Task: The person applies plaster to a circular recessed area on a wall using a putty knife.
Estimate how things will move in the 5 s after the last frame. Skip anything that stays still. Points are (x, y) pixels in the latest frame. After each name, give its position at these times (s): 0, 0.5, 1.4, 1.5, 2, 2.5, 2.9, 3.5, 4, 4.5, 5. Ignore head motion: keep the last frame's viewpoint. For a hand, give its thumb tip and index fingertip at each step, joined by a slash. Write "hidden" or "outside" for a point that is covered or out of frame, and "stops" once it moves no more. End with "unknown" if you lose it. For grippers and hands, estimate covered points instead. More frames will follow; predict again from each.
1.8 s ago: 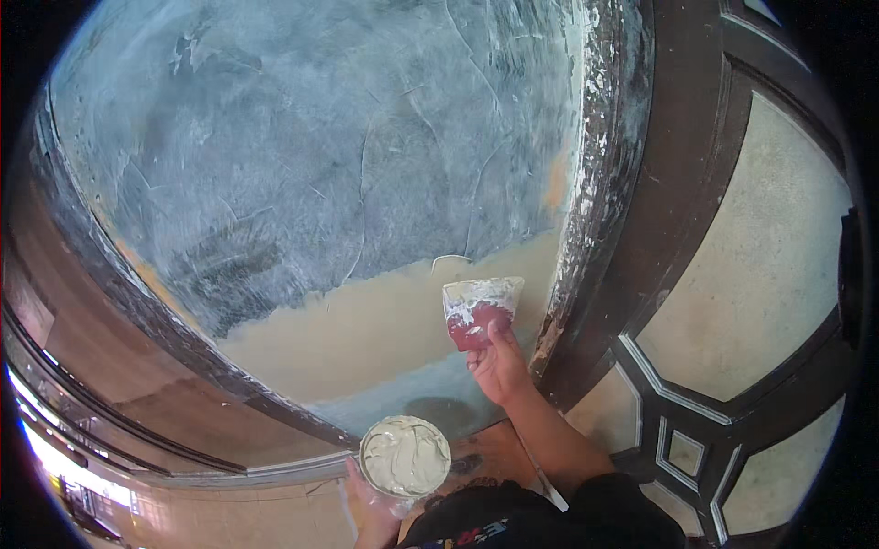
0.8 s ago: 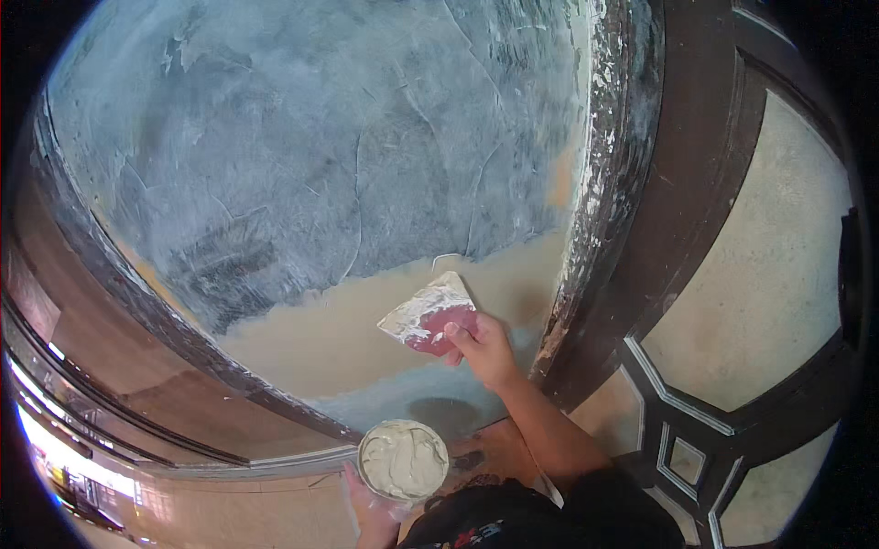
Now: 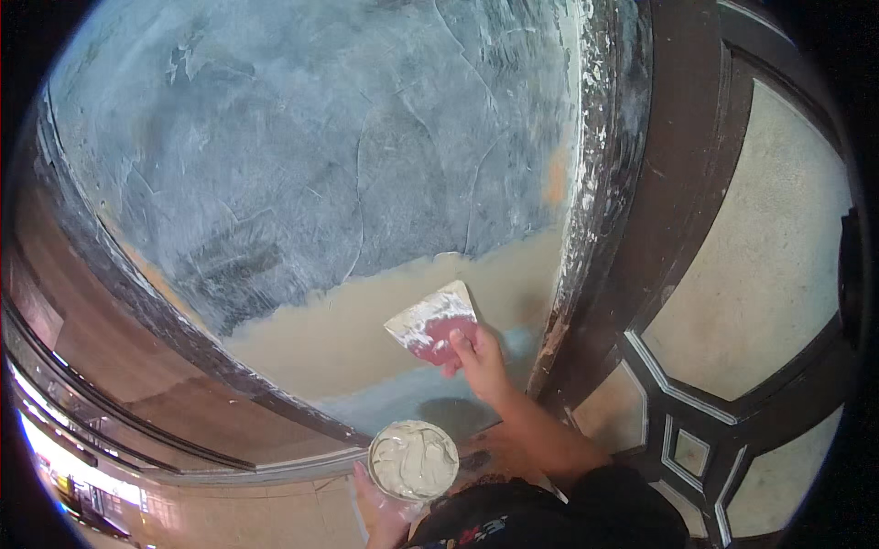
red putty scraper: (435, 324) (429, 298) (434, 298) (442, 317) (447, 337) (430, 350) (337, 327) (338, 345) (366, 356) (399, 339) (425, 308)
round tub of plaster: (413, 463) (416, 464) (422, 464) (422, 463) (417, 464) (413, 462) (388, 478) (361, 483) (358, 482) (361, 478) (382, 474)
left hand: (352, 464)/(393, 439) (355, 463)/(400, 439) (362, 463)/(405, 442) (364, 460)/(404, 440) (358, 463)/(402, 441) (355, 459)/(398, 437) (332, 480)/(368, 453) (307, 482)/(345, 459) (307, 480)/(340, 459) (308, 474)/(348, 455) (325, 470)/(370, 448)
right hand: (453, 327)/(442, 327) (449, 309)/(436, 306) (457, 310)/(444, 313) (461, 323)/(447, 323) (466, 338)/(451, 336) (455, 351)/(444, 352) (360, 333)/(350, 338) (357, 350)/(345, 347) (385, 357)/(374, 352) (420, 347)/(403, 348) (453, 313)/(434, 314)

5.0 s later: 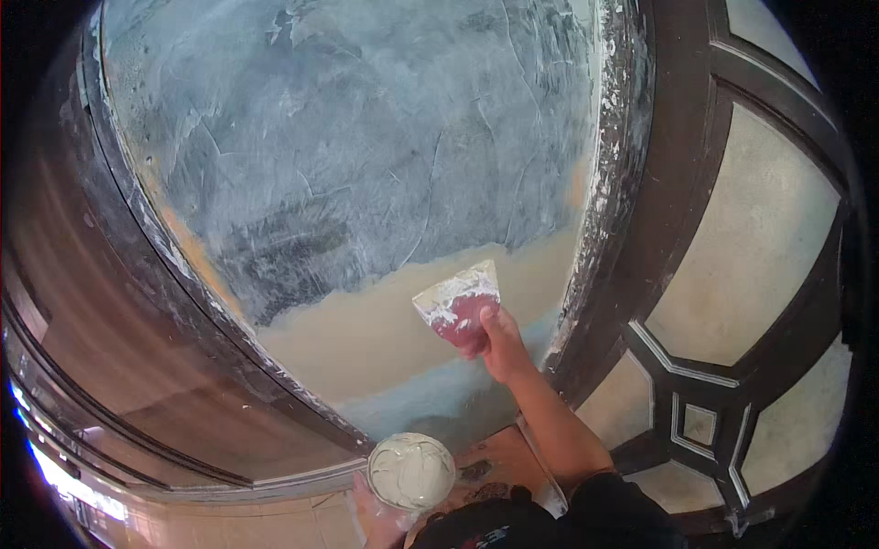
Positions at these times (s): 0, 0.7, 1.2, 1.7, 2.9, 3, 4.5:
red putty scraper: (460, 302) (476, 334) (469, 349) (471, 344) (487, 329) (486, 340) (511, 362)
round tub of plaster: (411, 474) (450, 465) (458, 461) (443, 461) (460, 462) (459, 464) hidden
left hand: (352, 472)/(396, 448) (392, 469)/(431, 442) (400, 464)/(437, 438) (385, 465)/(422, 436) (403, 471)/(436, 442) (401, 470)/(436, 442) unknown
right hand: (488, 305)/(467, 308) (495, 333)/(479, 337) (489, 352)/(475, 355) (491, 350)/(476, 351) (501, 328)/(486, 329) (502, 341)/(487, 341) (526, 354)/(511, 343)

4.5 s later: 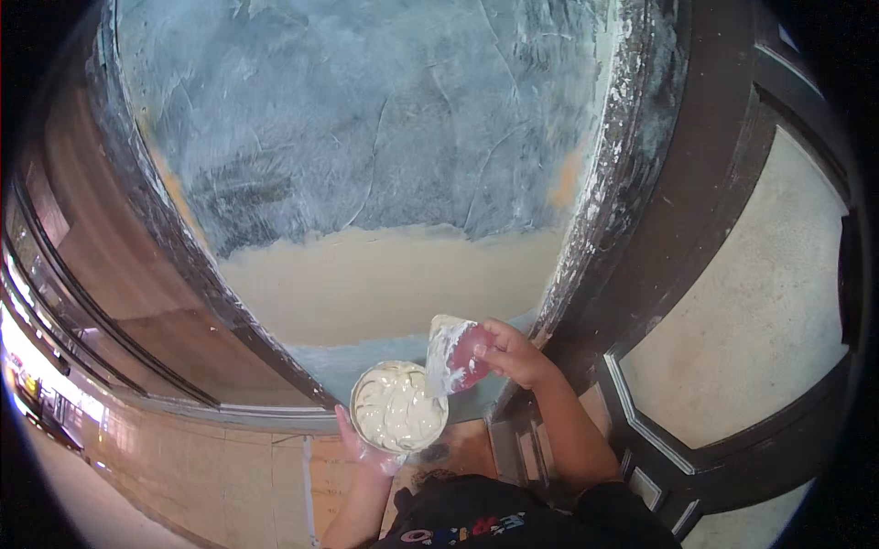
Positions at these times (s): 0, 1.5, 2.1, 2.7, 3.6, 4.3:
red putty scraper: (457, 354) (447, 287) (430, 272) (438, 270) (445, 263) (443, 288)
right hand: (474, 351)/(465, 335) (465, 292)/(459, 285) (448, 284)/(440, 284) (460, 283)/(453, 281) (463, 280)/(456, 276) (459, 295)/(451, 290)

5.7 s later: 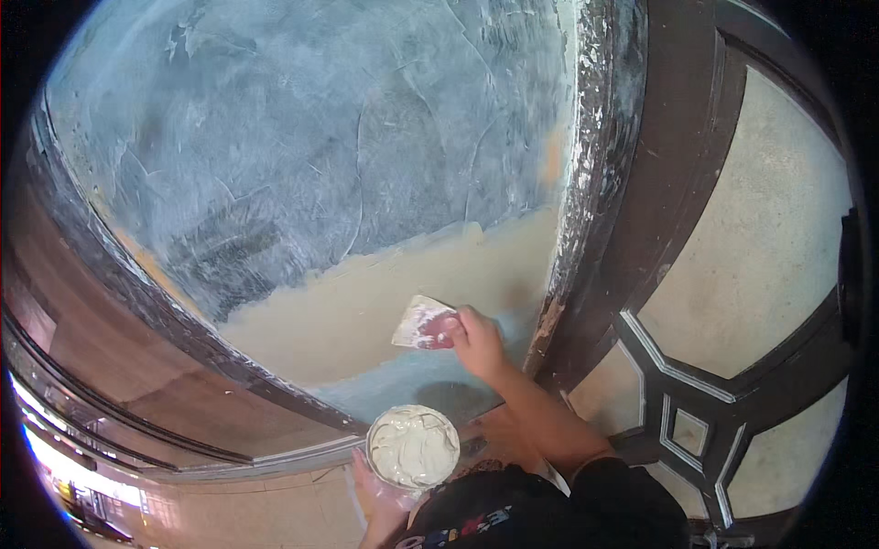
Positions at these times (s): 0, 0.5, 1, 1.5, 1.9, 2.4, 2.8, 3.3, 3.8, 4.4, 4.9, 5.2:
red putty scraper: (427, 325) (417, 322) (422, 308) (434, 310) (420, 332) (415, 313) (441, 321) (455, 348) (449, 401) (469, 394) (480, 364) (486, 339)
round tub of plaster: (412, 449) (411, 448) (415, 444) (416, 443) (413, 449) (411, 453) (399, 458) (366, 445) (382, 431) (401, 433) (425, 424) (435, 424)
left hand: (352, 449)/(395, 424) (352, 447)/(396, 422) (354, 442)/(400, 418) (355, 442)/(401, 419) (353, 450)/(395, 425) (352, 455)/(395, 428) (340, 462)/(378, 433) (305, 460)/(337, 423) (311, 445)/(351, 404) (331, 450)/(372, 407) (359, 445)/(395, 400) (369, 449)/(404, 407)
right hand: (450, 317)/(460, 322) (442, 319)/(447, 327) (440, 321)/(434, 318) (452, 320)/(444, 319) (441, 333)/(441, 336) (439, 320)/(437, 319) (457, 331)/(450, 327) (472, 352)/(468, 348) (441, 372)/(443, 378) (460, 365)/(465, 371) (498, 343)/(490, 339) (505, 337)/(498, 327)

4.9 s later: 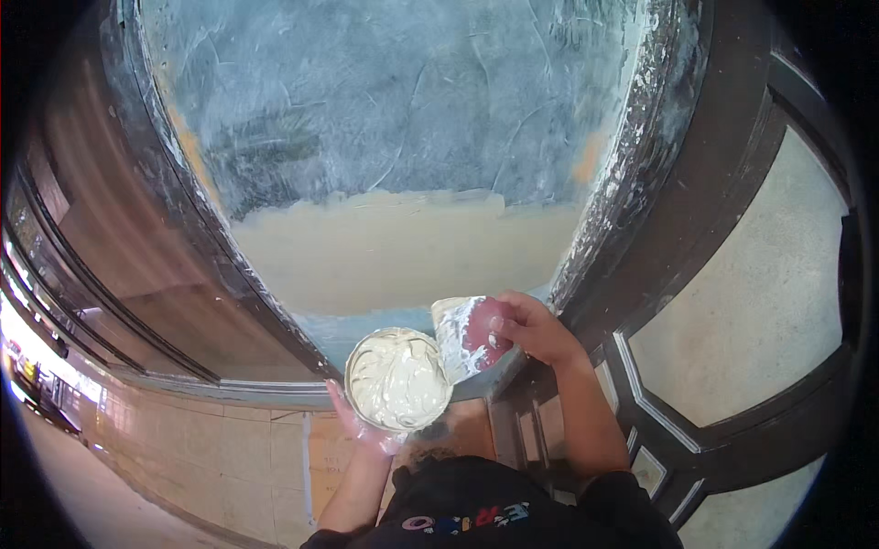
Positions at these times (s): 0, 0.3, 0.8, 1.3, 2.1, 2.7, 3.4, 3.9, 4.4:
red putty scraper: (470, 335) (482, 317) (474, 264) (477, 261) (457, 264) (523, 236) (444, 234) (463, 233) (367, 243)
round tub of plaster: (398, 380) (408, 385) (377, 397) (367, 386) (383, 383) (388, 385) stops
left hand: (329, 380)/(378, 348) (337, 389)/(384, 358) (313, 393)/(358, 364) (305, 374)/(354, 353) (325, 369)/(370, 352) unknown
right hand: (493, 320)/(486, 315) (501, 320)/(497, 309) (492, 273)/(483, 269) (495, 266)/(488, 263) (473, 273)/(467, 271) (529, 236)/(533, 239) (467, 237)/(474, 233) (482, 234)/(490, 235) (388, 244)/(398, 243)

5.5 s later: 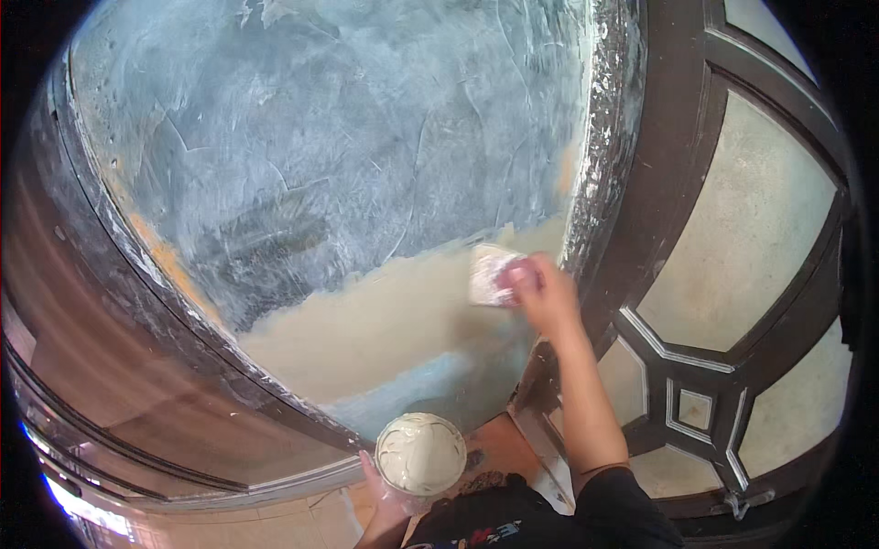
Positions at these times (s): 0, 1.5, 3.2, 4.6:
red putty scraper: (497, 276) (499, 318) (489, 275) (512, 290)
round tub of plaster: (420, 457) (439, 448) (439, 451) hidden
left hand: (359, 451)/(405, 431) (378, 462)/(412, 428) (379, 460)/(414, 429) unknown
right hand: (513, 272)/(514, 269) (516, 320)/(513, 304) (508, 267)/(514, 263) (521, 291)/(516, 294)

